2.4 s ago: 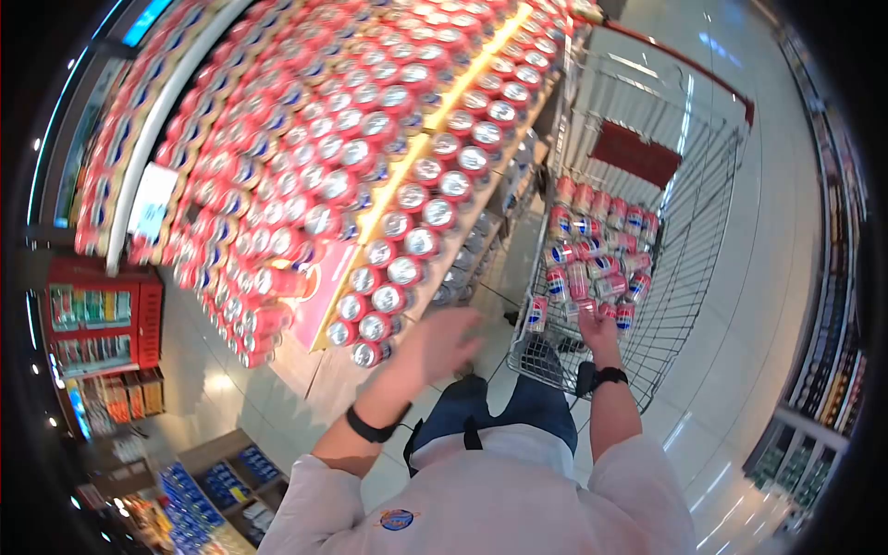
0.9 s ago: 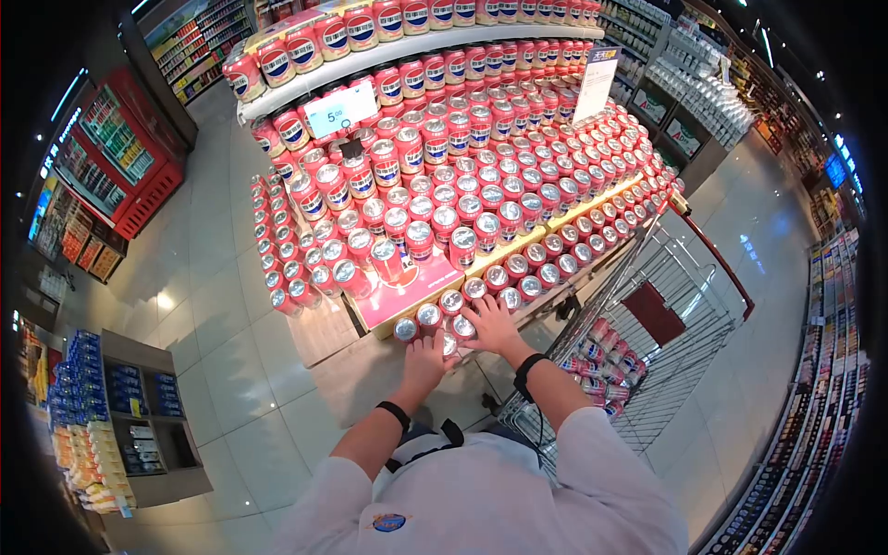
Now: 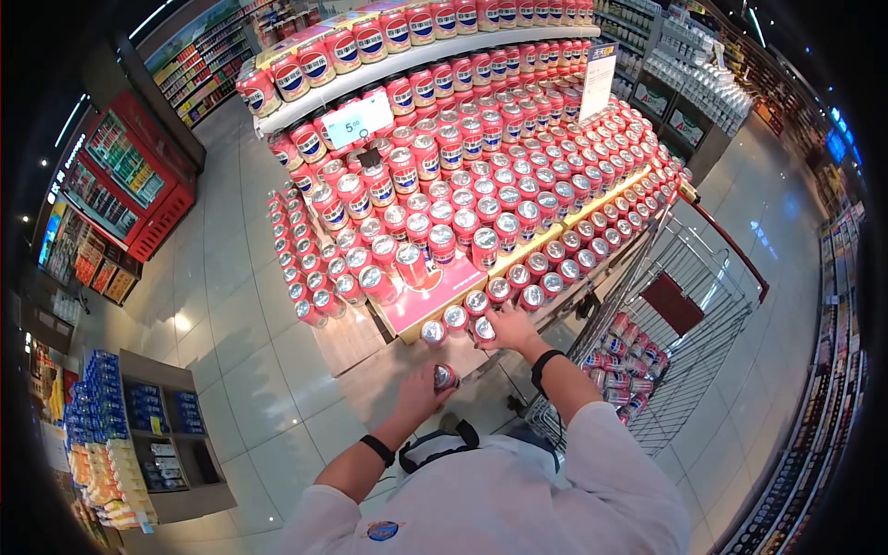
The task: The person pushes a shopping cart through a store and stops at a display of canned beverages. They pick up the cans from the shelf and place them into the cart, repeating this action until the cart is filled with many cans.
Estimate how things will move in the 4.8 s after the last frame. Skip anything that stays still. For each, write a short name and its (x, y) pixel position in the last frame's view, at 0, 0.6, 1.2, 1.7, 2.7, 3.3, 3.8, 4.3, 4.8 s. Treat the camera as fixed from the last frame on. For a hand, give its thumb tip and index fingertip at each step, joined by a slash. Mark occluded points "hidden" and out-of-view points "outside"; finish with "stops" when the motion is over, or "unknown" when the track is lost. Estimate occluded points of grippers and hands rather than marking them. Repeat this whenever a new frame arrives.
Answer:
wire shopping cart with red handle: (655, 326) (655, 326) (655, 326) (655, 326) (655, 326) (655, 326) (655, 326) (672, 378) (668, 380)
pair of pink Pepsi cans: (443, 380) (443, 388) (511, 387) (517, 400) (507, 406) (503, 409) (605, 408) (597, 455) (590, 457)
pair of pink Pepsi cans: (491, 327) (541, 350) (634, 411) (568, 417) stops
left hand: (455, 392)/(435, 364) (452, 393)/(432, 365) (512, 391)/(506, 359) (521, 405)/(520, 373) (513, 412)/(515, 378) (509, 413)/(513, 380) (611, 414)/(619, 383) (606, 459)/(610, 445) (600, 460)/(605, 445)
right hand: (482, 347)/(493, 317) (530, 364)/(548, 333) (625, 421)/(643, 411) (559, 425)/(568, 420) (576, 423)/(590, 415) (571, 435)/(571, 439) (652, 420)/(664, 410) (639, 459)/(653, 451) (638, 461)/(651, 452)

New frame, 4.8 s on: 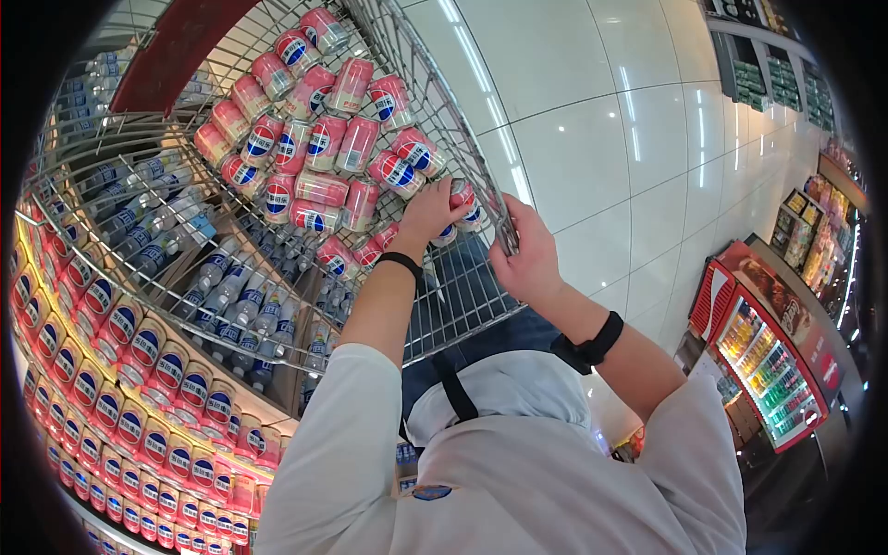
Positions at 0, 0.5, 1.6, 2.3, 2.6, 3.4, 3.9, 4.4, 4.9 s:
wire shopping cart with red handle: (298, 153) (284, 209) (248, 189) (217, 166) stops
pair of pink Pepsi cans: (459, 212) (435, 220) (418, 236) stops
left hand: (470, 210)/(448, 178) (429, 233)/(425, 211) (287, 471)/(262, 481) (280, 475)/(260, 487) (258, 528)/(247, 539) (255, 508)/(254, 521) (257, 512)/(258, 520) (253, 505)/(254, 518) (253, 503)/(264, 514)
right hand: (502, 241)/(498, 196) (497, 234)/(499, 188) (489, 265)/(524, 220) (549, 318)/(583, 299) (504, 348)/(517, 337) outside (310, 548)/(302, 554) (315, 530)/(307, 537) (331, 526)/(322, 534)

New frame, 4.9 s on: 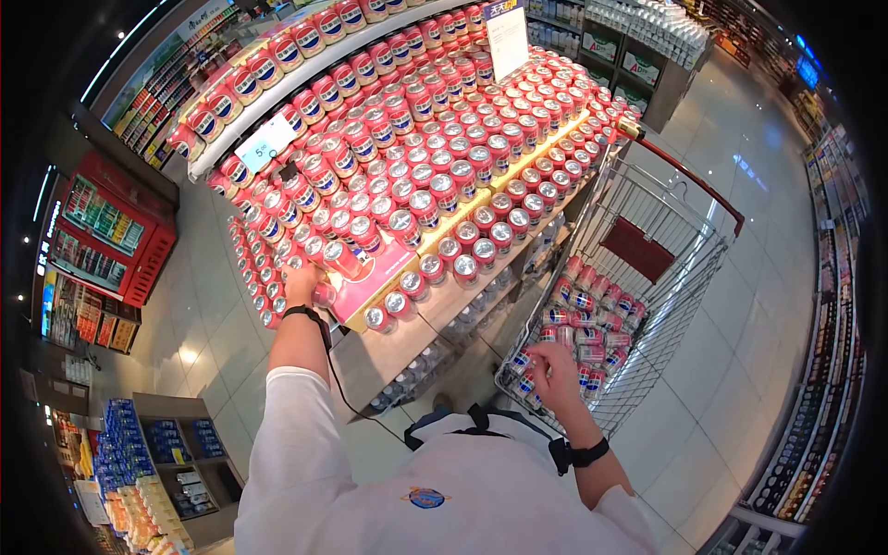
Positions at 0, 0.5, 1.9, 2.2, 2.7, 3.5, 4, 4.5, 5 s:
pair of pink Pepsi cans: (314, 282) (308, 294) (295, 354) (302, 357) (378, 366) (425, 407) (474, 385) (572, 378) (549, 395)
pair of pink Pepsi cans: (352, 246) (352, 246) (325, 252) (350, 262) (594, 374) (576, 399) (574, 406) (587, 405) (587, 405)
left hand: (319, 264)/(280, 268) (305, 279)/(275, 279) (282, 348)/(278, 336) (287, 350)/(280, 335) (367, 358)/(358, 332) (429, 396)/(406, 371) (476, 379)/(463, 344) (576, 382)/(587, 361) (555, 399)/(564, 389)
right hand: (540, 361)/(533, 353) (524, 348)/(518, 338) (316, 269)/(326, 239) (341, 285)/(355, 240) (583, 389)/(603, 367) (573, 407)/(575, 391) (577, 397)/(581, 389) (638, 383)/(644, 368) (639, 396)/(652, 375)

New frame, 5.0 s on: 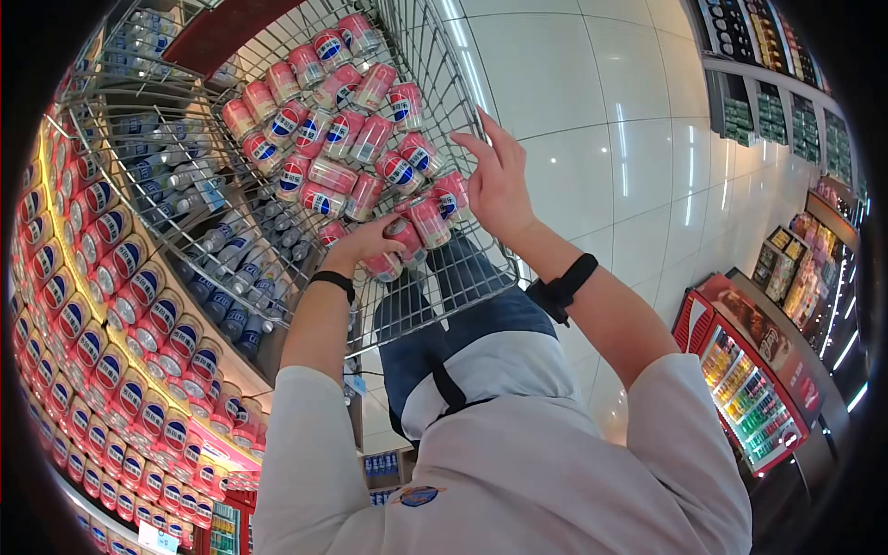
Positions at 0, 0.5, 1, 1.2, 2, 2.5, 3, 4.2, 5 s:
wire shopping cart with red handle: (312, 132) (304, 145) (305, 146) (294, 130) (308, 69) (289, 17) outside outside outside
pair of pink Pepsi cans: (394, 247) (378, 244) (361, 273) (361, 273) (361, 273) (361, 273) (361, 273) (361, 273) hidden
pair of pink Pepsi cans: (198, 373) (198, 373) (198, 373) (198, 373) (198, 373) (184, 365) (184, 352) (170, 349) outside
left hand: (403, 251)/(398, 214) (395, 263)/(370, 213) (341, 361)/(301, 310) (336, 435)/(297, 400) (260, 448)/(221, 434) (202, 369)/(166, 384) (191, 355)/(162, 372) (153, 370)/(120, 378) outside
right hand: (477, 172)/(456, 136) (481, 173)/(455, 148) (487, 153)/(473, 117) (490, 163)/(476, 116) (512, 151)/(489, 113) (493, 112)/(500, 48) (415, 151)/(415, 120) (435, 77)/(418, 71) (509, 34)/(521, 5)

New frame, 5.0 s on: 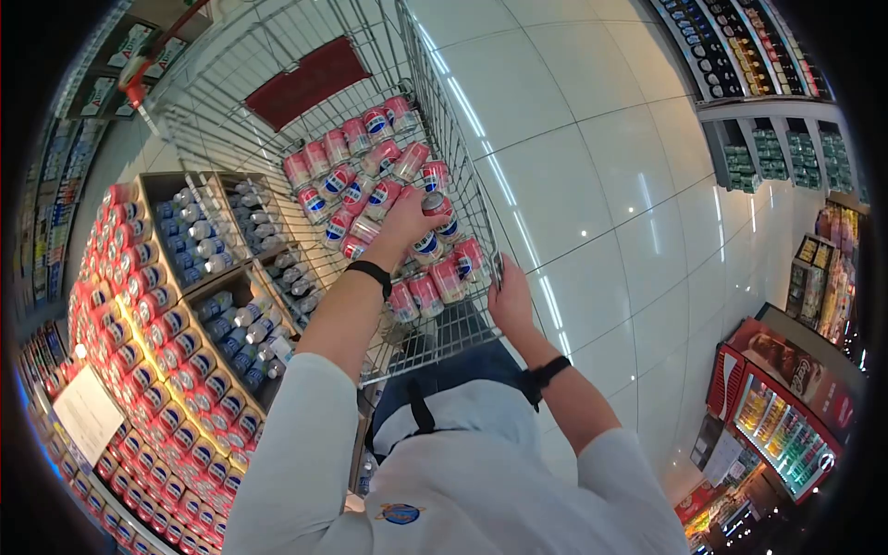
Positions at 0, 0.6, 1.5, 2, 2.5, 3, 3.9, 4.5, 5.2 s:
wire shopping cart with red handle: (347, 173) (350, 177) (355, 165) (346, 189) (320, 194) stops
pink Pepsi can: (342, 523) (342, 523) (342, 523) (334, 512) (336, 504) (337, 499) (375, 515) (342, 499) (333, 482)
pair of pink Pepsi cans: (318, 522) (318, 522) (318, 522) (318, 522) (318, 522) (310, 522) (320, 505) (295, 495) (357, 260)
left hand: (447, 220)/(427, 196) (458, 216)/(441, 203) (289, 490)/(267, 475) (333, 527)/(315, 534) (340, 521)/(325, 529) (339, 516)/(327, 523) (369, 533)/(363, 539) (341, 522)/(321, 523) (333, 500)/(301, 494)
right hand: (492, 285)/(499, 255) (497, 293)/(498, 259) (506, 261)/(513, 236) (485, 299)/(502, 263) (292, 478)/(268, 483) (324, 526)/(303, 529) (330, 507)/(311, 508) (310, 505)/(281, 488) (363, 279)/(352, 239)

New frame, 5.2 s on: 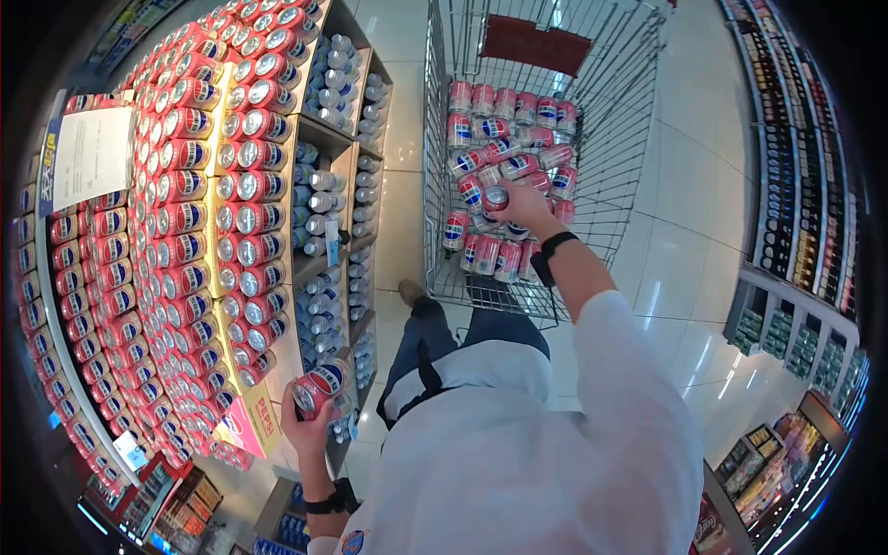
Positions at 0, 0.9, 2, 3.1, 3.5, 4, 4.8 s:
wire shopping cart with red handle: (530, 146) (530, 146) (541, 138) (529, 105) (489, 125) stops
pink Pepsi can: (319, 387) (451, 279) (547, 139) hidden hidden hidden hidden
pink Pepsi can: hidden hidden hidden hidden (259, 312) (264, 310) (275, 329)
left hand: (329, 403)/(296, 381) (447, 327)/(406, 276) (539, 160)/(523, 148) (261, 289)/(231, 282) (275, 324)/(238, 314) (278, 320)/(239, 313) (283, 341)/(253, 335)
right hand: (492, 217)/(501, 182) (500, 204)/(508, 191) (608, 234)/(613, 228) (621, 214)/(643, 206) (515, 241)/(523, 210) (493, 278)/(499, 247) (265, 309)/(233, 289)

